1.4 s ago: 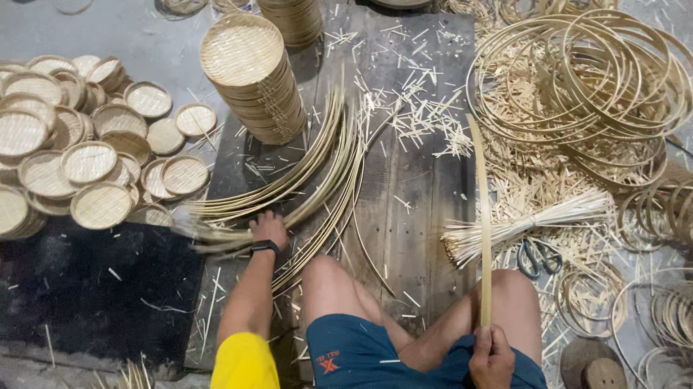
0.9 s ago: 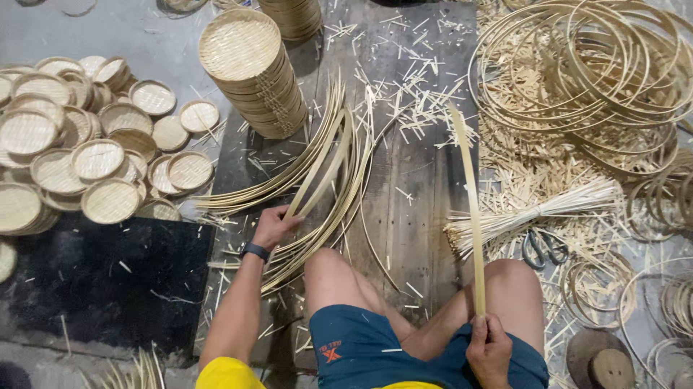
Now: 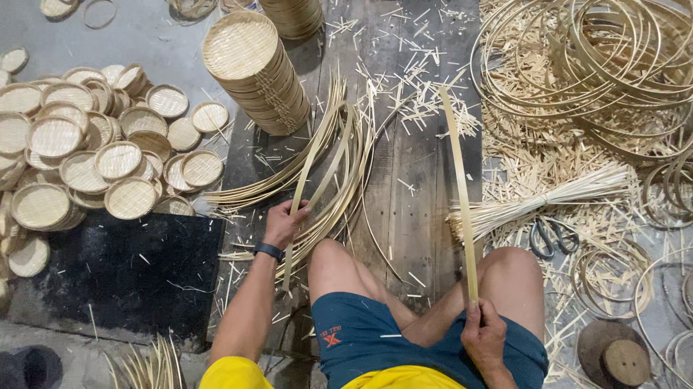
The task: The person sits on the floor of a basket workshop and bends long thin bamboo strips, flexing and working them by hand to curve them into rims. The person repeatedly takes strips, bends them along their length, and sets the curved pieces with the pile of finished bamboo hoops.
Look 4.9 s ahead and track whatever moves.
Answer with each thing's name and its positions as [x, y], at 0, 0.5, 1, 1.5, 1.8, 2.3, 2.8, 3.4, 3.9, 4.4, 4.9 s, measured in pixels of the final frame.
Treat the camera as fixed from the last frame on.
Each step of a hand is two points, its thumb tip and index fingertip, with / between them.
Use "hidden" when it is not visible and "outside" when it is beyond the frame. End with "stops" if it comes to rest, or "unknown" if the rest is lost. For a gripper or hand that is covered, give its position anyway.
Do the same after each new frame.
wide flat bamboo strip: [462, 197] [465, 168] [496, 144] [500, 155] [514, 172] [466, 174] [486, 156] [487, 191] [490, 192] [628, 235] [593, 244]
curved bamboo strip: [302, 182] [317, 153] [427, 142] [419, 186] [427, 200] stops
flat bamboo strip: hidden hidden hidden hidden hidden [340, 200] [355, 160] [404, 208] [409, 163] [490, 302] [438, 329]
left hand: [312, 206]/[310, 199] [326, 219]/[336, 212] [374, 270]/[378, 273] [402, 221]/[396, 211] [317, 219]/[318, 216] [303, 237]/[301, 235] [358, 267]/[363, 267] [402, 264]/[410, 249] [358, 288]/[368, 256] [376, 316]/[376, 313] [354, 343]/[352, 343]
right hand: [470, 302]/[469, 303] [458, 291]/[451, 298] [480, 292]/[466, 301] [491, 297]/[478, 308] [509, 309]/[498, 322] [481, 302]/[469, 308] [470, 290]/[459, 298] [444, 287]/[437, 274] [447, 285]/[438, 276] [570, 277]/[562, 253] [533, 287]/[525, 268]

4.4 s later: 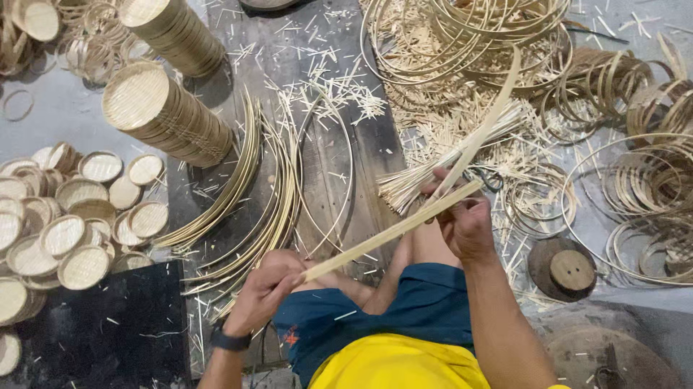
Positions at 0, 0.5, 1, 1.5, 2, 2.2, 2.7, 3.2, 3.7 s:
wide flat bamboo strip: [474, 140] [460, 158] [476, 161] [484, 148] [476, 157] [477, 156] [452, 160] [313, 119] [332, 125]
flat bamboo strip: [390, 233] [362, 273] [469, 167] [482, 151] [476, 157] [477, 156] [452, 160] [313, 119] [332, 125]
left hand: [297, 276]/[301, 276] [296, 310]/[297, 312] [391, 248]/[398, 227] [397, 241]/[406, 231] [402, 242]/[411, 239] [400, 243]/[411, 240] [368, 234]/[373, 237] [258, 235]/[268, 231] [274, 240]/[284, 248]
right hand: [445, 190]/[436, 173] [425, 210]/[419, 198] [432, 207]/[425, 202] [425, 211]/[420, 212] [417, 224]/[409, 227] [415, 225]/[407, 225] [415, 206]/[409, 210] [404, 204]/[394, 197] [366, 219]/[349, 205]

